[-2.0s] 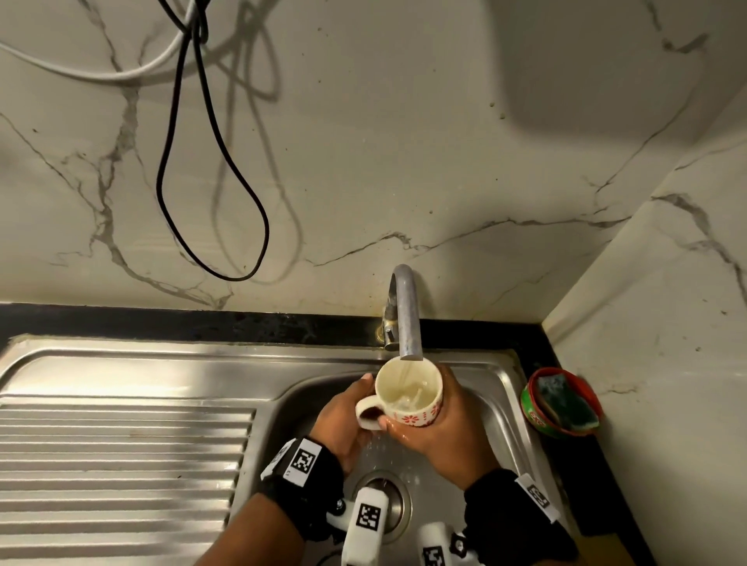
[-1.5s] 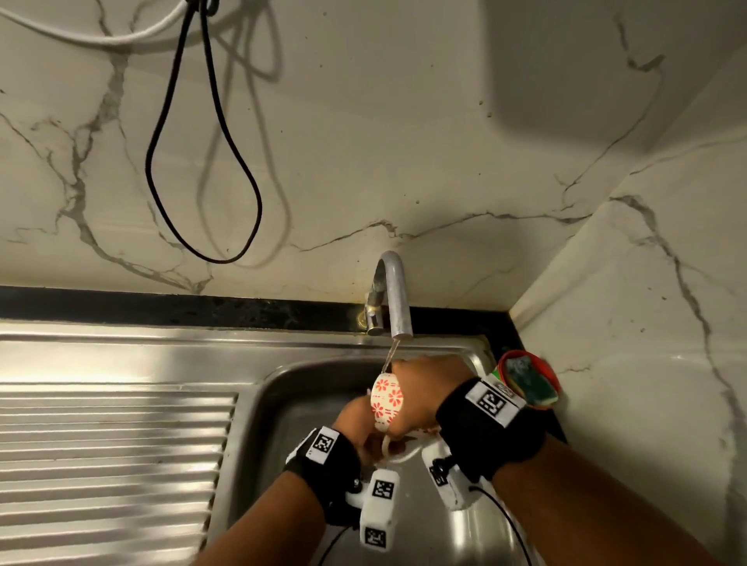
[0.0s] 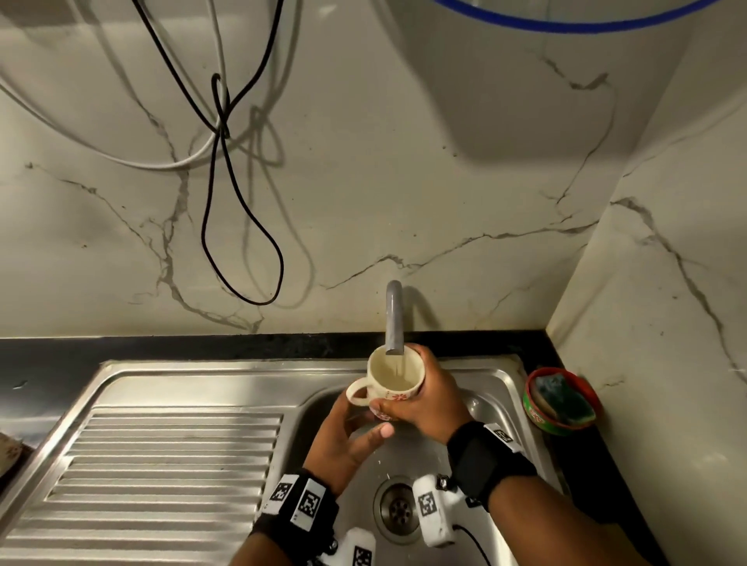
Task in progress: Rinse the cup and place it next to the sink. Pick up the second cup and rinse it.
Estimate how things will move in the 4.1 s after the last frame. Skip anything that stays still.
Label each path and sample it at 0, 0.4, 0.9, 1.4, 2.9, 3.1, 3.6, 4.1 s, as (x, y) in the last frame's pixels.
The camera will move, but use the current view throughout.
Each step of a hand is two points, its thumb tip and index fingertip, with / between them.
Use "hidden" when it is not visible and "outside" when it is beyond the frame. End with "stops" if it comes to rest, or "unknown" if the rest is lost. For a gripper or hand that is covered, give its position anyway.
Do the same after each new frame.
cream mug with red flowers: (394, 378) (395, 397) (399, 424) (355, 474) (134, 433) stops
cream mug with red flowers: (6, 453) (6, 453) (6, 453) (6, 453) (6, 453) outside outside (243, 471)
left hand: (396, 431)/(375, 391) (404, 413)/(379, 387) (431, 453)/(394, 393) (367, 501)/(345, 425) outside outside outside (210, 535)/(208, 422)
right hand: (375, 407)/(402, 350) (389, 383)/(390, 384) (430, 411)/(407, 434) (377, 483)/(365, 433) (56, 485)/(29, 480) (35, 499)/(8, 495) (74, 496)/(57, 486) (183, 555)/(230, 447)

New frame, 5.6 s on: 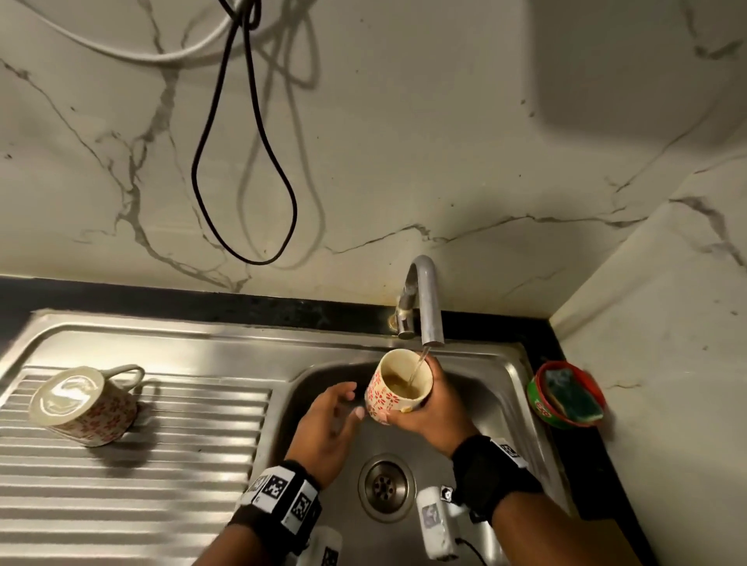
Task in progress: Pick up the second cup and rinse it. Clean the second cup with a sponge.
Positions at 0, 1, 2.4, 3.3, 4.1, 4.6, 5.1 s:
cream mug with red flowers: (398, 386) (420, 388) (441, 449) (403, 464) (411, 440) (409, 426) (417, 423)
green and yellow sponge: (572, 394) (572, 394) (559, 385) hidden hidden hidden hidden
left hand: (361, 412)/(359, 383) (432, 368)/(405, 349) (464, 488)/(418, 431) (421, 513)/(418, 425) (421, 477)/(408, 406) (413, 455)/(401, 386) (424, 461)/(408, 382)
right hand: (382, 416)/(405, 360) (433, 377)/(406, 380) (560, 395)/(558, 378) (422, 471)/(412, 467) (416, 407)/(403, 444) (413, 407)/(402, 404) (431, 404)/(419, 400)

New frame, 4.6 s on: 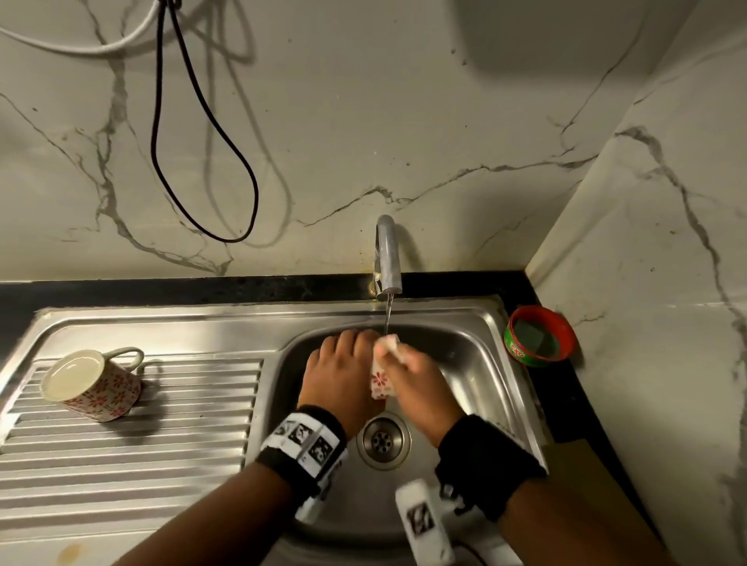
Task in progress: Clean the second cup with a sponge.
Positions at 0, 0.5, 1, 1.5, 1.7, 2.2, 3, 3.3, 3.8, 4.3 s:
cream mug with red flowers: (381, 369) (388, 365) (376, 347) (391, 376) (394, 385) (393, 378) (360, 379) (375, 361) (360, 358) (361, 364)
green and yellow sponge: hidden hidden (363, 378) (409, 366) (404, 362) (390, 354) (365, 340) (401, 337) (385, 338) (373, 341)
left hand: (389, 395)/(374, 337) (399, 400)/(380, 332) (393, 394)/(381, 367) (407, 413)/(393, 350) (410, 421)/(410, 355) (403, 406)/(397, 345) (341, 338)/(388, 353) (346, 340)/(378, 351) (351, 332)/(385, 341) (342, 331)/(387, 341)
right hand: (381, 351)/(375, 351) (398, 346)/(389, 346) (379, 345)/(369, 343) (402, 378)/(387, 365) (403, 384)/(397, 379) (394, 395)/(377, 389) (384, 395)/(366, 350) (414, 379)/(411, 344) (405, 374)/(395, 342) (384, 380)/(378, 343)

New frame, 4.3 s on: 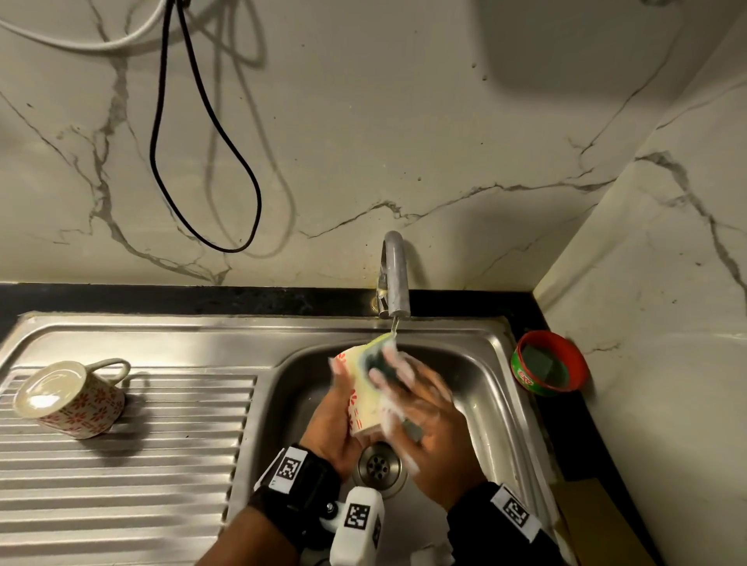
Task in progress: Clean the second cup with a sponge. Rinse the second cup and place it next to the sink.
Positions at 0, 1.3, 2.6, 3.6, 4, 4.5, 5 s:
cream mug with red flowers: (362, 391) (364, 406) (340, 387) (390, 360) (410, 359) (401, 348) (383, 346)
green and yellow sponge: (377, 368) (388, 441) (549, 355) stops
left hand: (344, 356)/(390, 365) (366, 380)/(397, 407) (365, 385)/(343, 376) (362, 319)/(370, 340) (425, 341)/(399, 318) (423, 376)/(393, 311) (388, 396)/(368, 340)
right hand: (387, 410)/(382, 370) (430, 447)/(417, 447) (358, 338)/(356, 352) (383, 352)/(398, 333) (421, 337)/(389, 359) (407, 332)/(385, 339) (355, 349)/(394, 302)

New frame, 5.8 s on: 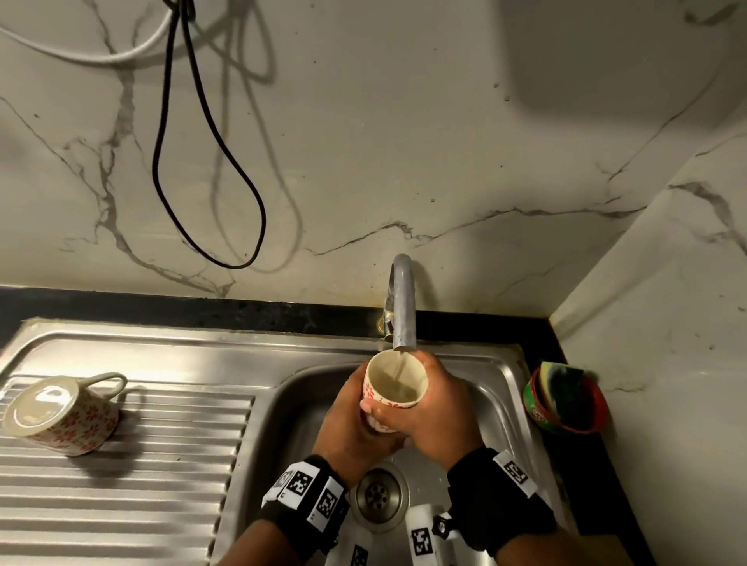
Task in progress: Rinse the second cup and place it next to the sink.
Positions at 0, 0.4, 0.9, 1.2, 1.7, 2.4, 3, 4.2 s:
cream mug with red flowers: (394, 387) (388, 396) (369, 400) (354, 405) (375, 397) (366, 407) (367, 406) (388, 393)
left hand: (410, 439)/(383, 367) (388, 430)/(383, 363) (384, 439)/(358, 379) (345, 373)/(363, 395) (370, 376)/(365, 377) (366, 377)/(378, 411) (361, 374)/(367, 380) (359, 376)/(394, 402)
right hand: (363, 407)/(398, 352) (389, 370)/(380, 384) (368, 356)/(356, 386) (352, 358)/(343, 384) (376, 358)/(362, 378) (365, 378)/(360, 390) (362, 364)/(352, 387) (366, 402)/(394, 348)

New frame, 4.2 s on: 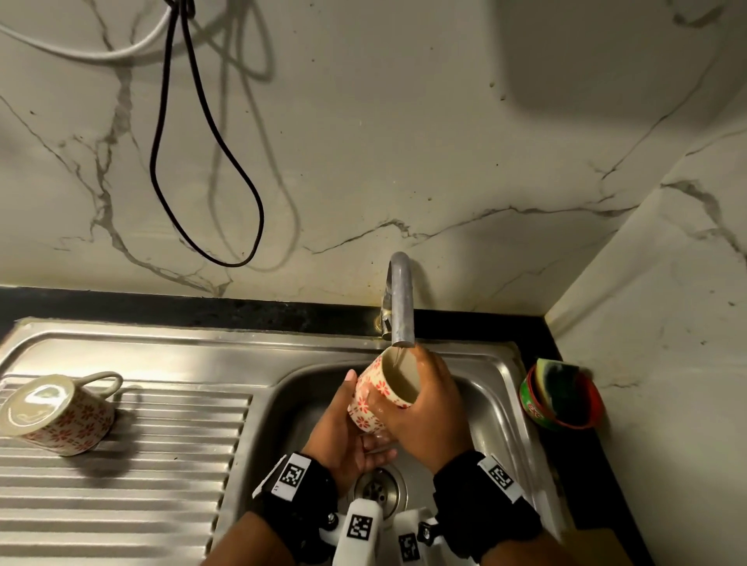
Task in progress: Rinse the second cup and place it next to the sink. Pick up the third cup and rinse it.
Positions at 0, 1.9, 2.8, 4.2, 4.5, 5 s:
cream mug with red flowers: (386, 389) (391, 376) (406, 428) outside outside outside
left hand: (357, 373)/(392, 399) (396, 421)/(388, 362) (434, 438)/(411, 361) outside outside outside
right hand: (364, 398)/(392, 345) (359, 403)/(389, 346) (407, 410)/(376, 414) outside outside outside

